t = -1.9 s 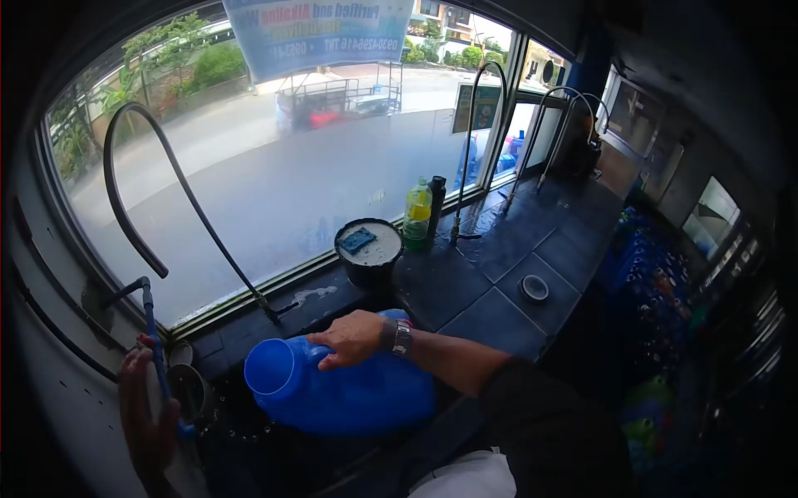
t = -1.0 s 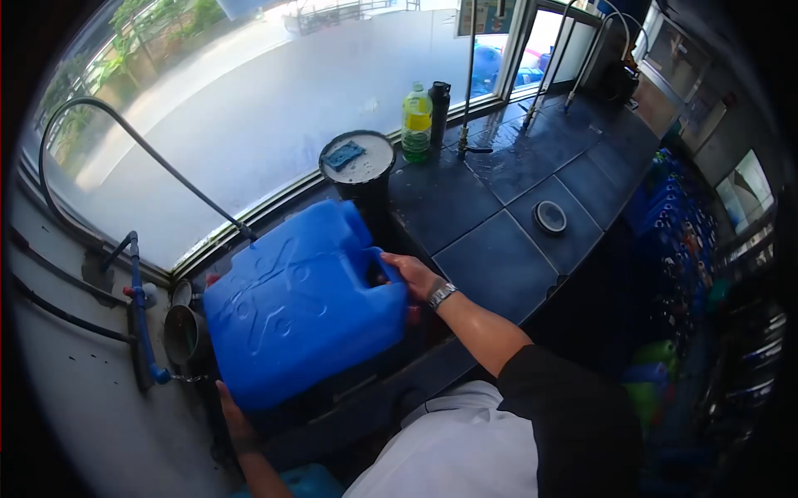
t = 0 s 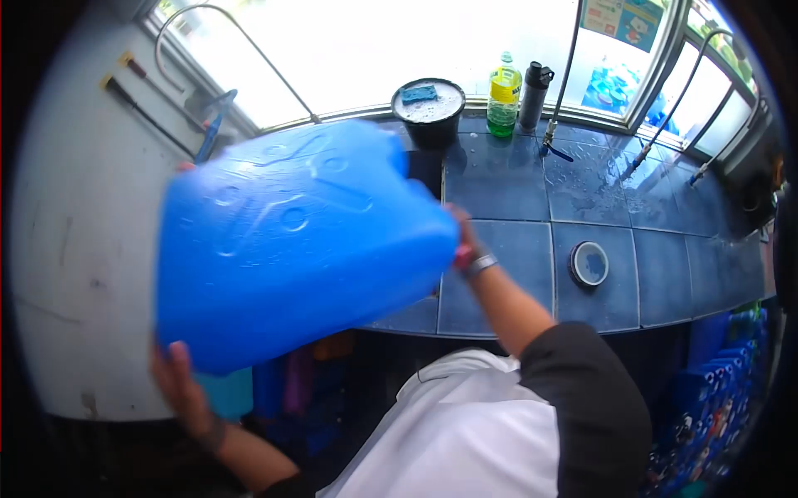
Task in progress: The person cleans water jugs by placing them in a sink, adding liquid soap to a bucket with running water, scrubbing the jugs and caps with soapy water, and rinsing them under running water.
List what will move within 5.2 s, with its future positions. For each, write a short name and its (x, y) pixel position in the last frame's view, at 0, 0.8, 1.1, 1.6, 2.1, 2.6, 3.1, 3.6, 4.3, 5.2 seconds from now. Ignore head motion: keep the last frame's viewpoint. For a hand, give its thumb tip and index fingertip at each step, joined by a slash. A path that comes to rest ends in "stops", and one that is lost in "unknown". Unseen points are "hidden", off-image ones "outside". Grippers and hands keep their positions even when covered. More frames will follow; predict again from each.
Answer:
dark blue water jug: (299, 243) (472, 223) (501, 181) (510, 167) (510, 167) (510, 167) (510, 167) (436, 245) (348, 450) (250, 237)
dark blue faucet lever: (561, 154) (561, 154) (554, 141) (547, 119) hidden hidden hidden hidden (560, 152) (560, 152)
left hand: (176, 340)/(168, 312) (529, 220)/(501, 180) (568, 141)/(537, 116) (534, 272)/(516, 258) unknown
right hand: (434, 204)/(421, 208) (581, 185)/(576, 180) (548, 134)/(547, 140) (542, 117)/(542, 129) unknown

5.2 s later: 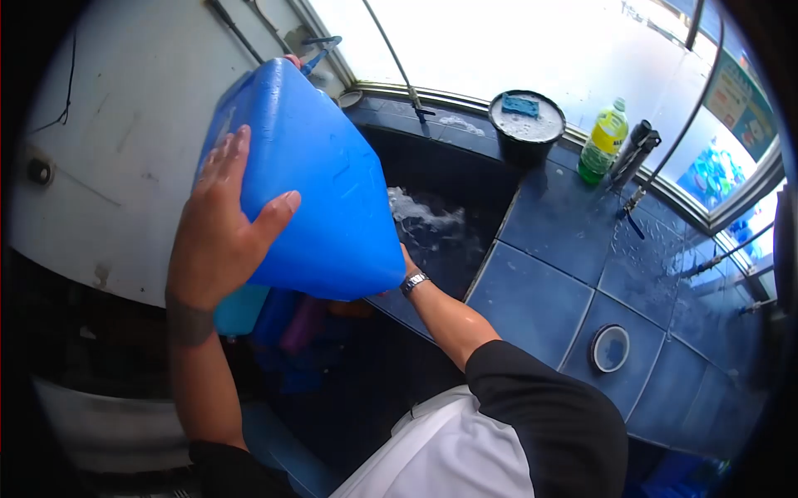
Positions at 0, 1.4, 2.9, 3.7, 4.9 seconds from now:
dark blue water jug: (305, 187) (617, 382) (711, 365) (701, 376) (701, 376)
round white-lined jug lid: (610, 349) (621, 359) (726, 390) hidden hidden
turquoise water jug: (241, 310) (241, 310) (241, 310) (241, 310) (224, 269)
left hand: (284, 196)/(239, 132) (665, 464)/(667, 433) (684, 463)/(682, 438) (404, 497)/(403, 492) (204, 312)/(206, 305)
right hand: (380, 238)/(369, 243) (604, 369)/(611, 338) (737, 323)/(730, 311) (536, 437)/(536, 436) (406, 449)/(404, 450)

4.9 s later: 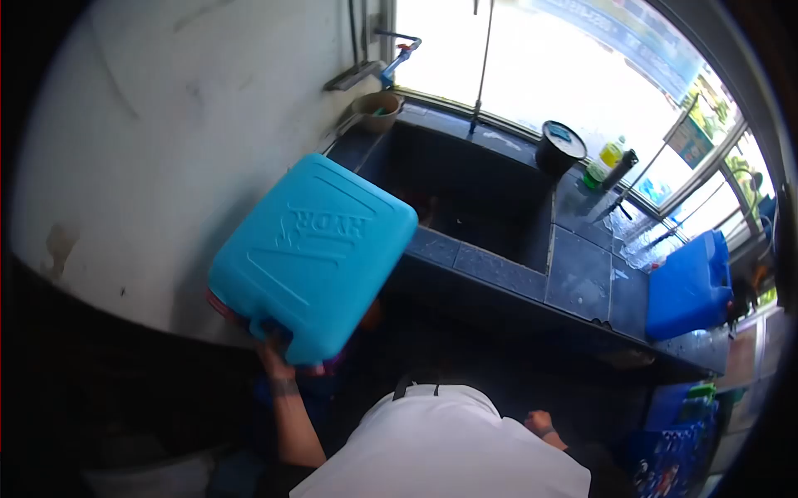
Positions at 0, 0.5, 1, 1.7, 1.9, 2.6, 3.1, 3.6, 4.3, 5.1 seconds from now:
turquoise water jug: (314, 255) (452, 178) (473, 169) (448, 186) (453, 197) (456, 198) (456, 198) (456, 198) (470, 203) (432, 193)
turquoise jug cap with red rim: (227, 306) (419, 135) (463, 139) (445, 141) (444, 157) (438, 167) (434, 174) (434, 174) (450, 170) (410, 170)
blue sponge: (562, 133) (562, 133) (562, 133) (562, 133) (562, 133) (562, 133) (562, 133) (560, 128) (461, 155) (448, 196)
left hand: (275, 324)/(272, 313) (452, 173)/(441, 167) (444, 104)/(444, 91) (449, 144)/(452, 144) (430, 146)/(432, 147) (428, 47)/(411, 45) (431, 47)/(423, 41) (461, 194)/(458, 201) (471, 198)/(460, 199) (425, 179)/(418, 183)
right hand: (531, 410)/(528, 412) (514, 373)/(511, 374) (535, 352)/(528, 357) (445, 192)/(447, 176) (456, 195)/(453, 182) (417, 122)/(410, 120) (523, 139)/(521, 136) (561, 137)/(564, 134) (467, 162)/(460, 153) (445, 202)/(445, 200)

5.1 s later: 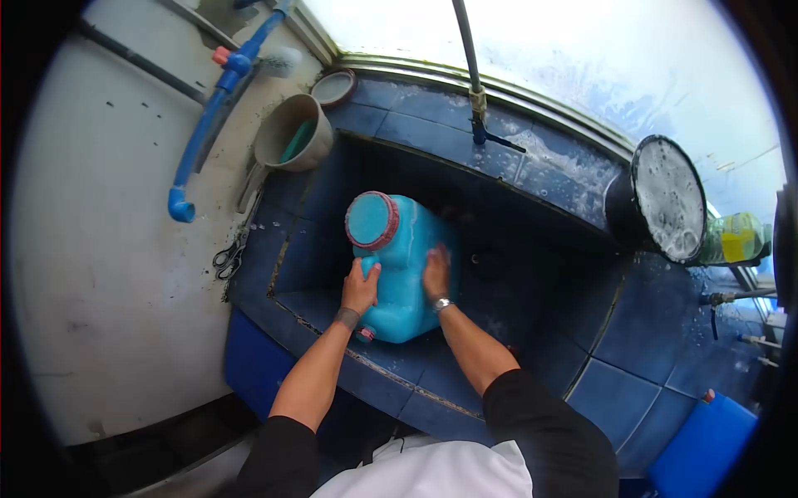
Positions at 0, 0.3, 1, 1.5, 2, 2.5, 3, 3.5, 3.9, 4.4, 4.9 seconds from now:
turquoise water jug: (401, 268) (401, 263) (404, 270) (420, 302) (439, 354) (460, 363) (438, 271) (404, 255) (404, 252) (402, 282) (339, 295)
turquoise jug cap with red rim: (370, 220) (363, 218) (364, 220) (401, 252) (377, 374) (315, 390) (405, 333) (364, 308) (367, 309) (380, 338) (291, 361)
blue sponge: (438, 258) (435, 256) (402, 189) (450, 298) (526, 319) (577, 308) (501, 211) (420, 240) (433, 273) (422, 284) (328, 259)
left hand: (374, 266)/(368, 267) (370, 261)/(365, 264) (374, 264)/(363, 263) (435, 308)/(423, 297) (509, 324)/(480, 329) (395, 404)/(371, 394) (397, 217)/(404, 246) (324, 229)/(343, 248) (321, 234)/(342, 251) (341, 243)/(366, 262) (348, 241)/(373, 265)
right hand: (430, 271)/(436, 260) (426, 272)/(432, 259) (392, 206)/(399, 183) (438, 265)/(434, 281) (539, 302)/(531, 294) (530, 293)/(529, 276) (463, 229)/(456, 213) (425, 237)/(423, 231) (414, 286)/(417, 266) (419, 281)/(421, 263) (379, 248)/(387, 238)

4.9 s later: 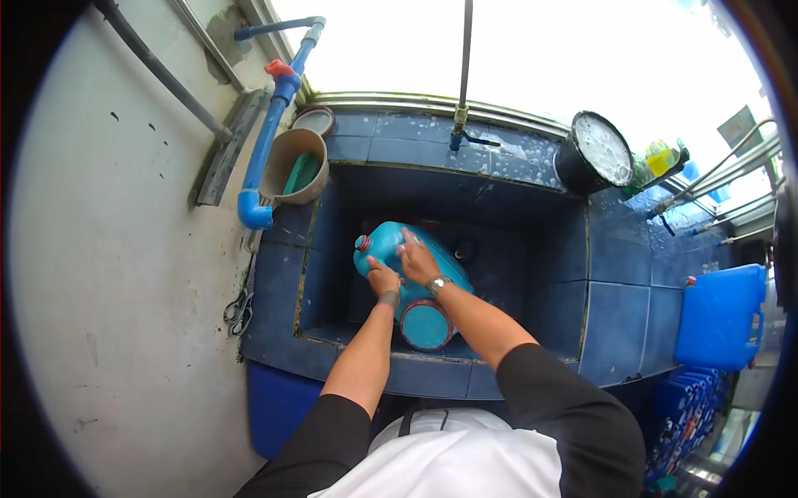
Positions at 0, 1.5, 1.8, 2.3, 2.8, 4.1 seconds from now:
turquoise water jug: (414, 276) (455, 374) (439, 413) stops
turquoise jug cap with red rim: (425, 325) (569, 486) hidden hidden hidden hidden
blue sponge: (407, 243) (419, 292) (514, 282) (606, 143) stops
left hand: (366, 256)/(391, 274) (256, 105)/(260, 90) (290, 68)/(272, 74) (358, 257)/(374, 248) (384, 244)/(386, 235) (424, 246)/(404, 221)
right hand: (398, 253)/(399, 245) (426, 314)/(411, 298) (526, 289)/(529, 281) (424, 233)/(412, 230) (390, 225)/(384, 226) (372, 211)/(361, 222)

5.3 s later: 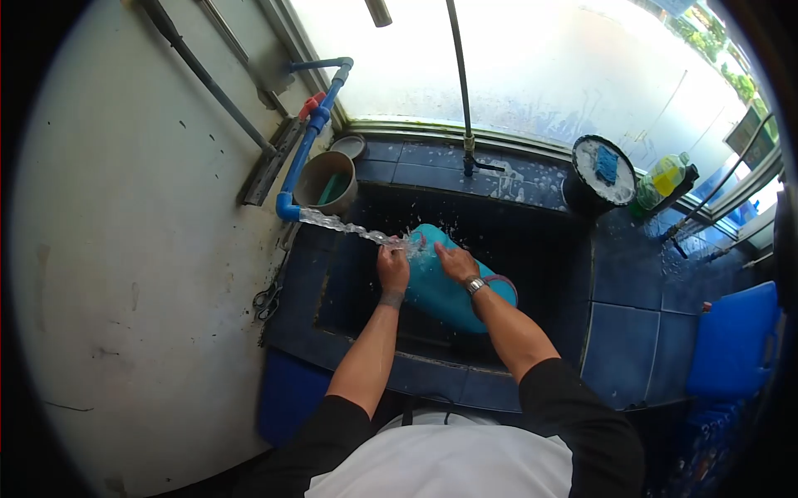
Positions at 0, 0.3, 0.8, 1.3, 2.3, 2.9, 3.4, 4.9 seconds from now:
turquoise water jug: (455, 281) (466, 281) (455, 285) (409, 289) (498, 295) (479, 317) (492, 305) (490, 314)
turquoise jug cap with red rim: (500, 293) (496, 300) (490, 310) (333, 286) (595, 336) (449, 338) (476, 313) (374, 300)
left hand: (403, 250)/(399, 243) (457, 267)/(449, 253) (442, 269)/(435, 254) (380, 259)/(360, 247) (410, 262)/(422, 255) (444, 317)/(430, 283) (465, 310)/(458, 272) (397, 251)/(399, 238)
right hand: (441, 254)/(446, 265) (515, 314)/(511, 325) (461, 279)/(461, 295) (417, 275)/(431, 264) (579, 295)/(554, 307) (467, 326)/(476, 317) (478, 318)/(486, 309) (426, 253)/(427, 244)

